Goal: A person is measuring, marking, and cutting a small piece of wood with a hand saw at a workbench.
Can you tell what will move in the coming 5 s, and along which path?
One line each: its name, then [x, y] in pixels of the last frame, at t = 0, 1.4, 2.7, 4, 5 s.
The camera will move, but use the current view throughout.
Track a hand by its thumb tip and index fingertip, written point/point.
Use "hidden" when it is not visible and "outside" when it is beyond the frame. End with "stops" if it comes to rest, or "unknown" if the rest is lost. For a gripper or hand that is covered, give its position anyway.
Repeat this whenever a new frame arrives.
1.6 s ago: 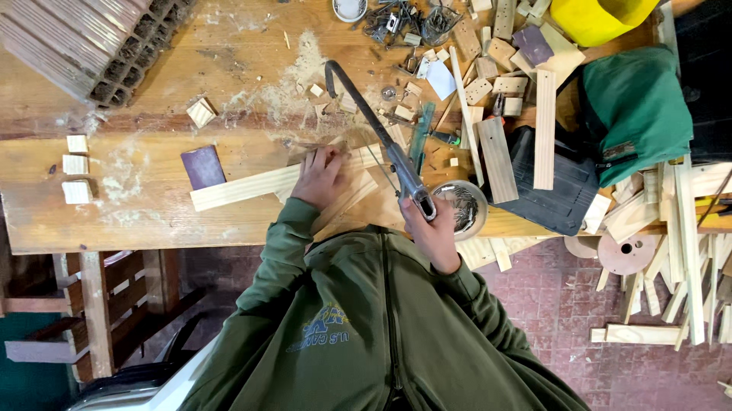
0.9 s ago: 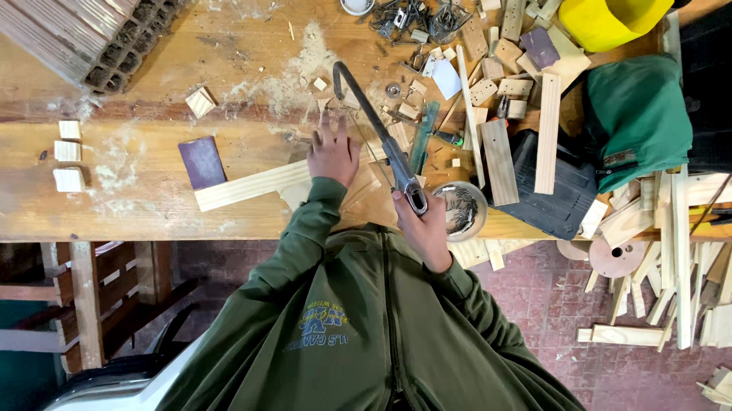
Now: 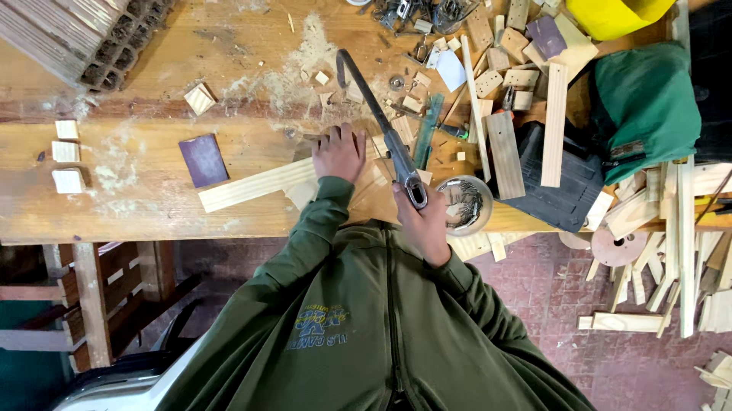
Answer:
hacksaw with grey handle: [388, 131] [388, 136] [377, 118] [385, 123] [378, 117]
right hand: [397, 186]/[405, 211] [404, 189]/[405, 214] [385, 167]/[385, 177] [400, 169]/[400, 185] [385, 157]/[386, 171]

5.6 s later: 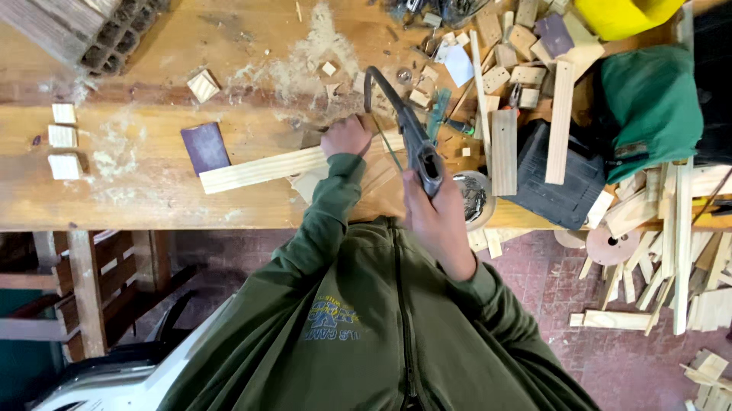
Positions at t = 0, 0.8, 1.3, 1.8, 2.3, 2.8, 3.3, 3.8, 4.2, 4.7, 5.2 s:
hacksaw with grey handle: [406, 119] [406, 115] [401, 101] [390, 94] [399, 99] [397, 99] [399, 103] [398, 110] [396, 107] [396, 102] [391, 100]
left hand: [361, 119]/[355, 129] [358, 116]/[356, 130] [362, 118]/[357, 131] [361, 115]/[353, 125] [363, 111]/[352, 112] [362, 113]/[347, 105] [362, 115]/[355, 125] [361, 112]/[352, 114] [362, 110]/[355, 116] [358, 105]/[348, 103] [351, 97]/[327, 95]
right hand: [412, 171]/[414, 183] [411, 171]/[418, 175] [403, 144]/[408, 146] [395, 139]/[403, 139] [406, 141]/[414, 145] [405, 142]/[409, 147] [404, 149]/[408, 152] [405, 157]/[409, 156] [398, 155]/[405, 156] [402, 143]/[408, 149] [399, 137]/[406, 138]

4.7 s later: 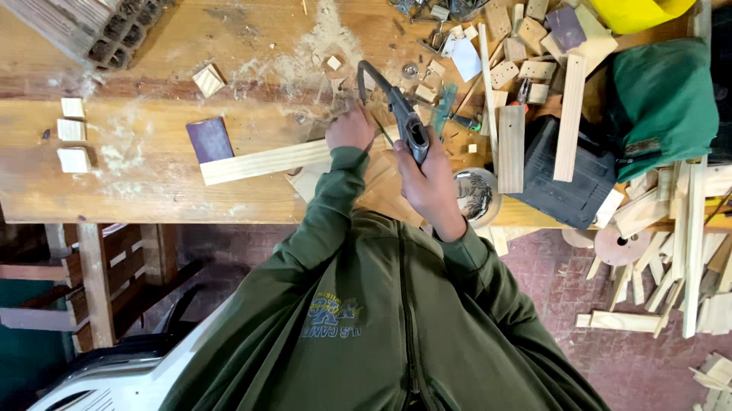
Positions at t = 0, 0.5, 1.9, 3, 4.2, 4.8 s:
hacksaw with grey handle: [397, 103] [392, 101] [397, 104] [419, 103] [412, 103] [412, 113]
long pale wooden strip: [300, 155] [299, 164] [304, 164] [311, 156] [311, 164] [313, 165]
left hand: [361, 105]/[351, 103] [355, 96]/[330, 94] [369, 111]/[344, 89] [385, 108]/[366, 103] [376, 116]/[365, 106] [373, 114]/[364, 106]
right hand: [402, 144]/[408, 150] [399, 138]/[407, 139] [408, 154]/[411, 158] [424, 151]/[429, 154] [420, 140]/[424, 142] [411, 163]/[422, 166]

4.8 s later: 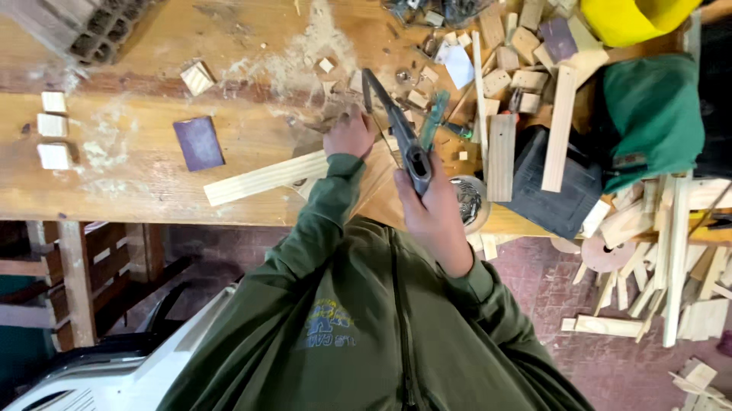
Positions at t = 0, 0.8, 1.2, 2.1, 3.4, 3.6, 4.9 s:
hacksaw with grey handle: [399, 123] [404, 129] [410, 126] [400, 117] [408, 108] [415, 112] [392, 118]
left hand: [363, 117]/[355, 108] [366, 118]/[356, 111] [364, 117]/[353, 112] [355, 120]/[344, 98] [374, 126]/[366, 133] [378, 127]/[367, 132] [371, 123]/[360, 136]
right hand: [397, 173]/[409, 176] [403, 181]/[414, 171] [416, 171]/[421, 173] [409, 157]/[420, 164] [425, 153]/[404, 154] [432, 148]/[411, 148] [410, 153]/[394, 160]

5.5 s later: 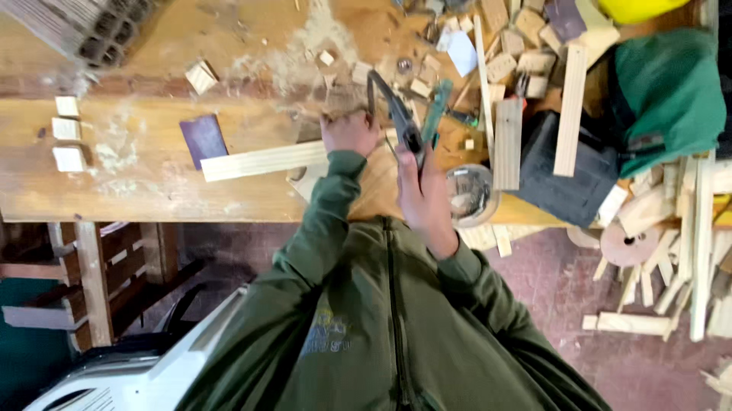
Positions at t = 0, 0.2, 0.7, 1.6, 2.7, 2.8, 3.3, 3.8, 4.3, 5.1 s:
hacksaw with grey handle: [398, 114] [394, 114] [391, 109] [383, 103] [395, 108] [394, 111] [399, 117] [393, 105] [397, 107] [400, 114]
right hand: [405, 158]/[398, 157] [406, 158]/[394, 159] [413, 149]/[392, 151] [398, 142]/[382, 146] [407, 145]/[392, 152] [407, 146]/[394, 152] [427, 152]/[404, 157] [414, 144]/[393, 148] [412, 147]/[394, 150] [421, 149]/[397, 152]

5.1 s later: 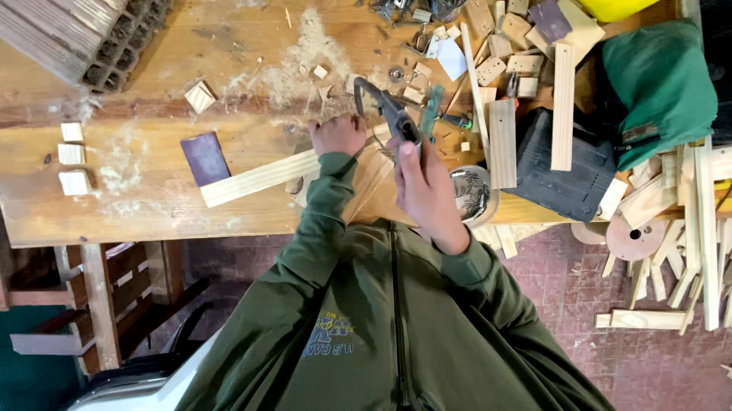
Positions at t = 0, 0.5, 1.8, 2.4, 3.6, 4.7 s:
hacksaw with grey handle: [390, 111] [386, 118] [393, 115] [383, 116] [370, 110] [381, 111]
right hand: [412, 143]/[389, 149] [404, 161]/[387, 164] [420, 153]/[398, 146] [409, 158]/[386, 149] [388, 145]/[375, 148] [401, 153]/[388, 144]

